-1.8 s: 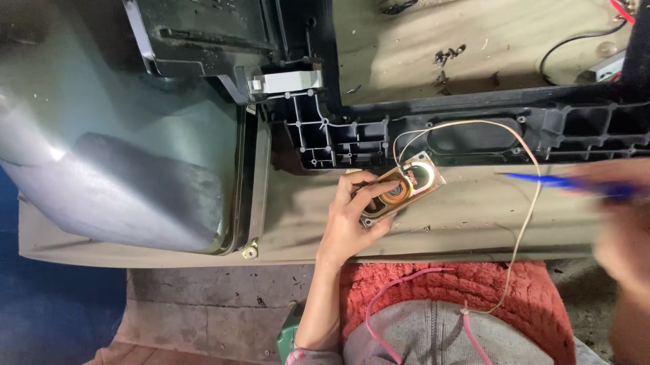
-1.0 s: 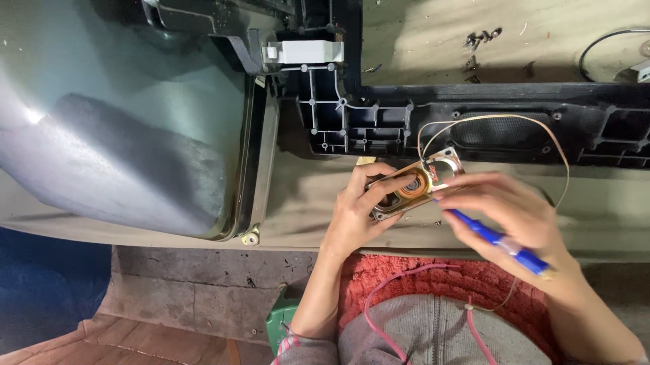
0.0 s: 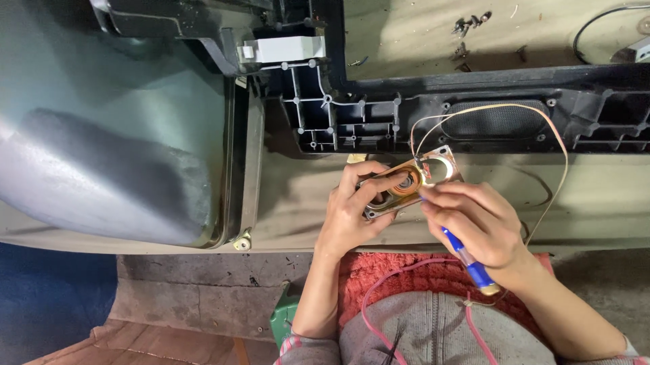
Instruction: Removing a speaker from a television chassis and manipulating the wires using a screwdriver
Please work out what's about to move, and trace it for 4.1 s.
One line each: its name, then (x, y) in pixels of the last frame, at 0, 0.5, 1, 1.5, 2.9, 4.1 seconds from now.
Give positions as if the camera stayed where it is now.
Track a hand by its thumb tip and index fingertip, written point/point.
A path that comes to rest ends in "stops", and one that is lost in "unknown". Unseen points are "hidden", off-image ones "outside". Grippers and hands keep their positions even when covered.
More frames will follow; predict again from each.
left hand: (394, 206)/(401, 178) (398, 205)/(403, 184) (406, 203)/(405, 183) stops
right hand: (426, 199)/(428, 213) (434, 206)/(435, 218) (436, 207)/(429, 218) (433, 206)/(429, 221) (437, 205)/(435, 216) (435, 211)/(435, 218)

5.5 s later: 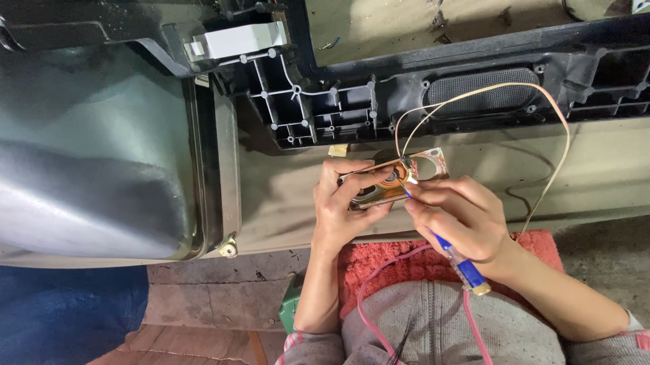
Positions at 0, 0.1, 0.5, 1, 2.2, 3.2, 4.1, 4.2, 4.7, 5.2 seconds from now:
small rectangular speaker with wires: (394, 178) (394, 178) (395, 176) (396, 179) (396, 187) (398, 188) (391, 187) (389, 190) (383, 199) (376, 202)
blue screwdriver: (448, 247) (445, 252) (440, 251) (452, 237) (449, 242) (456, 245) (441, 252) (441, 261) (439, 279) (428, 277)
left hand: (391, 193)/(384, 174) (391, 193)/(384, 174) (394, 194)/(384, 174) (393, 196)/(386, 175) (391, 197)/(355, 187) (394, 201)/(357, 188) (388, 211)/(375, 192) (382, 199)/(373, 189) (381, 196)/(364, 189) (369, 201)/(355, 194)
right hand: (410, 198)/(411, 211) (409, 200)/(408, 213) (409, 197)/(409, 209) (417, 194)/(412, 199) (416, 196)/(418, 209) (419, 204)/(429, 221) (408, 224)/(408, 223) (403, 234)/(403, 231) (396, 252)/(397, 253) (388, 253)/(389, 253)

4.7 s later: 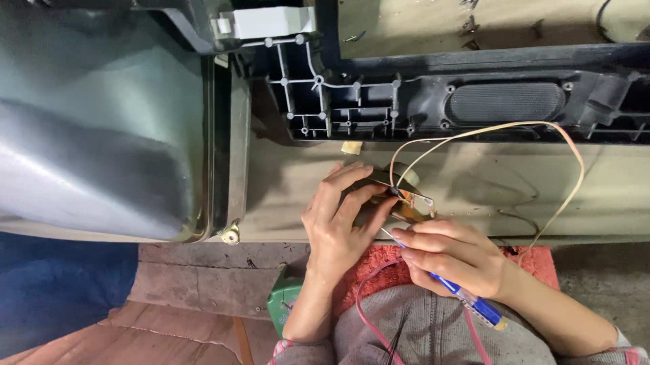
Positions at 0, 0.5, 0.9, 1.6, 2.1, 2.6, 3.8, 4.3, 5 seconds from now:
small rectangular speaker with wires: (399, 199) (391, 201) (391, 201) (387, 205) (385, 205) (389, 208) (384, 205) (388, 206) (389, 208)
blue screwdriver: (449, 284) (438, 280) (440, 282) (453, 259) (453, 265) (458, 265) (452, 252) stops
left hand: (397, 196)/(381, 187) (384, 199)/(371, 190) (382, 200)/(367, 193) (384, 212)/(361, 193) (388, 217)/(359, 199) (382, 210)/(356, 203) (375, 214)/(362, 199) (379, 210)/(363, 196) (374, 215)/(365, 204)
right hand: (407, 252)/(407, 253) (399, 252)/(400, 253) (397, 252)/(399, 253) (431, 216)/(434, 203) (431, 223)/(437, 210) (436, 222)/(444, 211) (433, 218)/(446, 211) (438, 217)/(450, 209) (440, 218)/(451, 209)

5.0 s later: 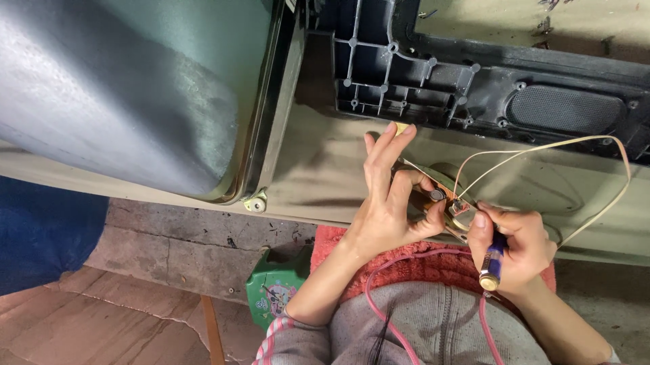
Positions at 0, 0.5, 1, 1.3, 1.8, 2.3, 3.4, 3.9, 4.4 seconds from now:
right hand: (481, 216)/(493, 210) (477, 219)/(486, 210) (480, 216)/(484, 207) (479, 215)/(482, 207) (476, 215)/(480, 208) (476, 214)/(482, 206) (472, 217)/(477, 207) (479, 215)/(484, 208) (471, 216)/(476, 211)

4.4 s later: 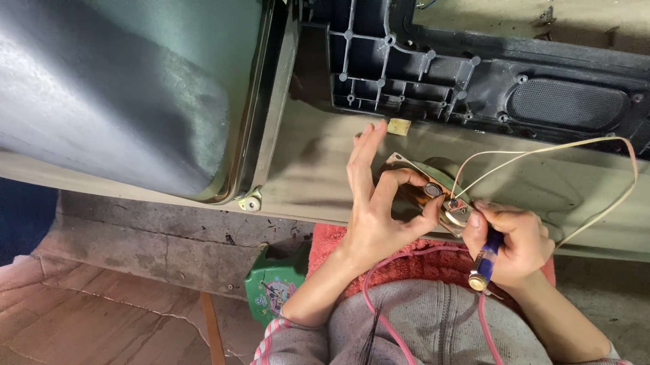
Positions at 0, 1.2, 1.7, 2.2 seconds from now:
left hand: (438, 196)/(420, 181) (434, 196)/(425, 179) (425, 186)/(424, 185) (427, 187)/(422, 183)
right hand: (471, 214)/(476, 208) (477, 211)/(482, 228) (469, 217)/(471, 214) (470, 216)/(482, 227)

